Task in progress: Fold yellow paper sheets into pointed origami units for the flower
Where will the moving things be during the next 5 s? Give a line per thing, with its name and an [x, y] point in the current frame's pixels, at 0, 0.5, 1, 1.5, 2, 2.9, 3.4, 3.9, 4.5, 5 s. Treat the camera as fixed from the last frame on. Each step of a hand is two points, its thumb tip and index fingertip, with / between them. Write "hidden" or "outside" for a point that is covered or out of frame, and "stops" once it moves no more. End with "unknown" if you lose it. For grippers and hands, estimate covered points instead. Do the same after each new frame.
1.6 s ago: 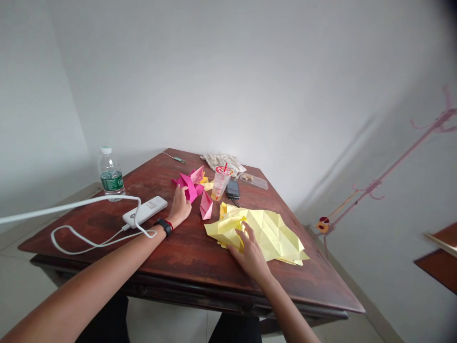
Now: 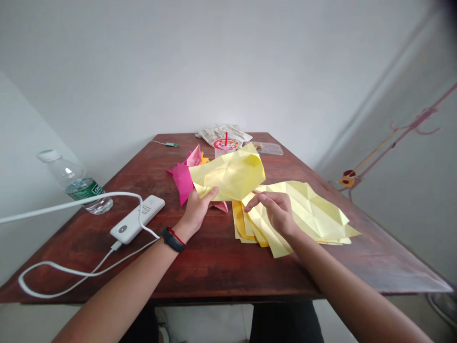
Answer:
creased pale yellow paper sheet: [228, 175] [230, 184] [233, 187] [238, 185] [232, 190] [227, 192] [223, 190] [223, 191] [229, 191] [232, 191]
left hand: [222, 189]/[218, 179] [217, 187]/[219, 180] [214, 184]/[222, 181] [218, 196]/[227, 188] [232, 205]/[232, 196] unknown
right hand: [259, 195]/[249, 208] [249, 195]/[242, 191] [244, 198]/[238, 196] [253, 188]/[244, 187] [245, 195]/[238, 195] [240, 200]/[239, 200] [256, 187]/[255, 177] [250, 190]/[251, 190] [254, 187]/[254, 187] [256, 184]/[255, 182]

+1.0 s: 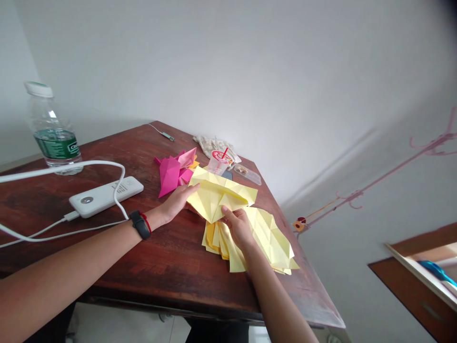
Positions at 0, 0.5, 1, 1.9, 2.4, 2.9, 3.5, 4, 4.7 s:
creased pale yellow paper sheet: [218, 195] [223, 195] [216, 198] [210, 198] [206, 195] [207, 196] [212, 198] [215, 199] [217, 201]
left hand: [204, 185]/[210, 186] [205, 197]/[213, 194] [213, 210]/[214, 203] unknown
right hand: [224, 208]/[218, 205] [234, 202]/[225, 199] [226, 206]/[218, 204] [220, 209]/[217, 209] [237, 202]/[238, 194] [230, 203]/[231, 204] [235, 201]/[233, 202] [237, 200]/[236, 198] [236, 204]/[239, 203]

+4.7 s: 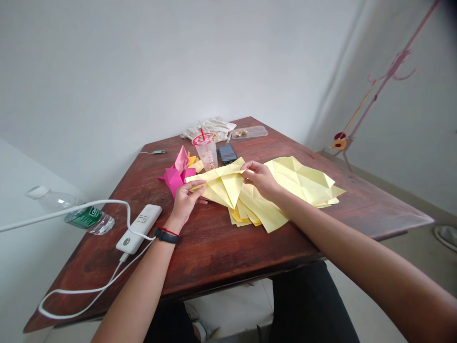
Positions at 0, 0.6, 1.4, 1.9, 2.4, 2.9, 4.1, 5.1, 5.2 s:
creased pale yellow paper sheet: [221, 183] [219, 182] [219, 180] [221, 179] [221, 183] [230, 187] [220, 188] [231, 235] [231, 236]
left hand: [207, 189]/[206, 182] [199, 191]/[204, 187] [205, 188]/[201, 177] [199, 186]/[199, 176] [199, 185]/[202, 180] [205, 188]/[210, 184] [198, 183]/[204, 183] [221, 205]/[218, 201] [222, 205]/[220, 202]
right hand: [240, 174]/[243, 172] [244, 170]/[238, 171] [237, 173]/[236, 164] [238, 172]/[239, 168] [237, 174]/[239, 171] [245, 166]/[242, 171] [239, 174]/[239, 166] [221, 198]/[226, 203] [221, 199]/[225, 205]

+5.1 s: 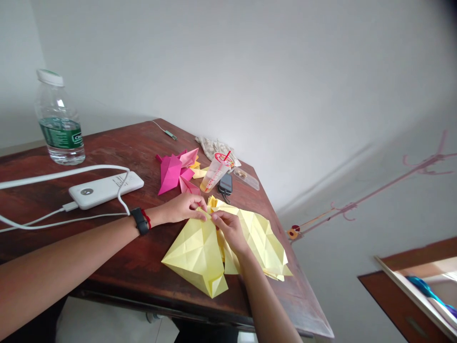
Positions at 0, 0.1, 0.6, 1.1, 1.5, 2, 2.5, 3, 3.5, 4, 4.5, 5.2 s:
creased pale yellow paper sheet: [199, 253] [198, 254] [197, 259] [197, 256] [199, 257] [201, 256] [201, 253] [197, 253] [198, 253] [199, 254] [210, 220] [213, 195]
left hand: [209, 220]/[205, 215] [209, 221]/[205, 217] [209, 226]/[205, 221] [209, 217]/[204, 218] [210, 219]/[203, 220] [209, 216]/[201, 218] [208, 213]/[201, 214] [207, 209]/[207, 210] [209, 220]/[210, 211] [208, 220]/[207, 217] [203, 193]/[201, 192] [197, 180]/[191, 176]
right hand: [213, 215]/[210, 222] [211, 216]/[208, 222] [206, 221]/[204, 224] [207, 220]/[206, 224] [207, 220]/[206, 224] [209, 218]/[209, 224] [209, 217]/[212, 225] [211, 217]/[213, 225] [211, 217]/[213, 224] [220, 214]/[220, 216] [243, 201]/[234, 207] [237, 203]/[234, 198]

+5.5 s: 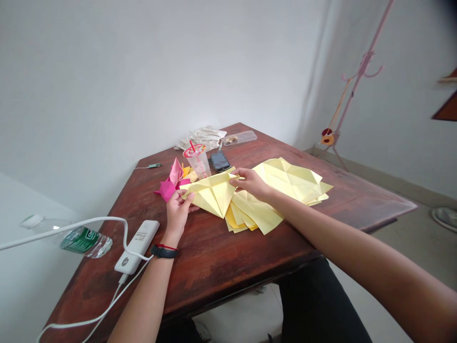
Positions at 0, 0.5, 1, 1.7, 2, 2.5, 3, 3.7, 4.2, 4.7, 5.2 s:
creased pale yellow paper sheet: [213, 191] [215, 190] [215, 190] [214, 187] [220, 189] [225, 193] [226, 195] [220, 191] [208, 189] [207, 182] [206, 182]
left hand: [195, 195]/[190, 193] [200, 201]/[201, 194] [197, 206]/[203, 198] [205, 201]/[203, 190] [200, 199]/[206, 194] [205, 204]/[208, 192] [205, 203]/[209, 193] [202, 201]/[202, 195] [190, 196]/[181, 186] [191, 195]/[189, 188] [196, 198]/[194, 198]
right hand: [228, 183]/[231, 180] [232, 178]/[229, 175] [236, 178]/[232, 179] [232, 175]/[233, 165] [232, 175]/[233, 173] [232, 177]/[234, 173] [234, 179]/[235, 175] [234, 175]/[236, 169] [227, 183]/[233, 186] [229, 183]/[230, 180] [233, 183]/[235, 177]

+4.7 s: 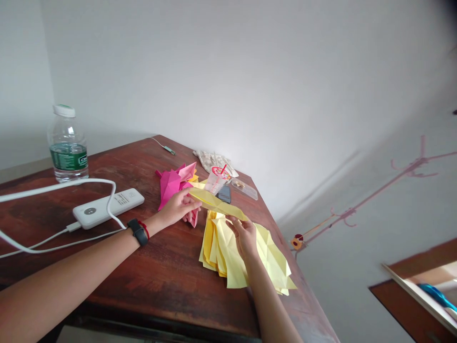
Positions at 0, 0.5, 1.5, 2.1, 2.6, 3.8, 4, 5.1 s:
creased pale yellow paper sheet: [218, 204] [217, 203] [216, 201] [219, 202] [219, 211] [229, 273] [229, 272] [222, 267]
left hand: [203, 204]/[200, 195] [205, 209]/[199, 207] [200, 201]/[195, 201] [200, 207]/[198, 199] [207, 223]/[211, 209] [213, 234]/[219, 222] [214, 238]/[217, 233] [215, 229]/[208, 226]
right hand: [232, 218]/[232, 216] [235, 221]/[239, 218] [239, 215]/[238, 219] [240, 215]/[244, 217] [240, 216]/[245, 218] [216, 229]/[214, 226] [211, 233]/[209, 232] [219, 233]/[214, 225]

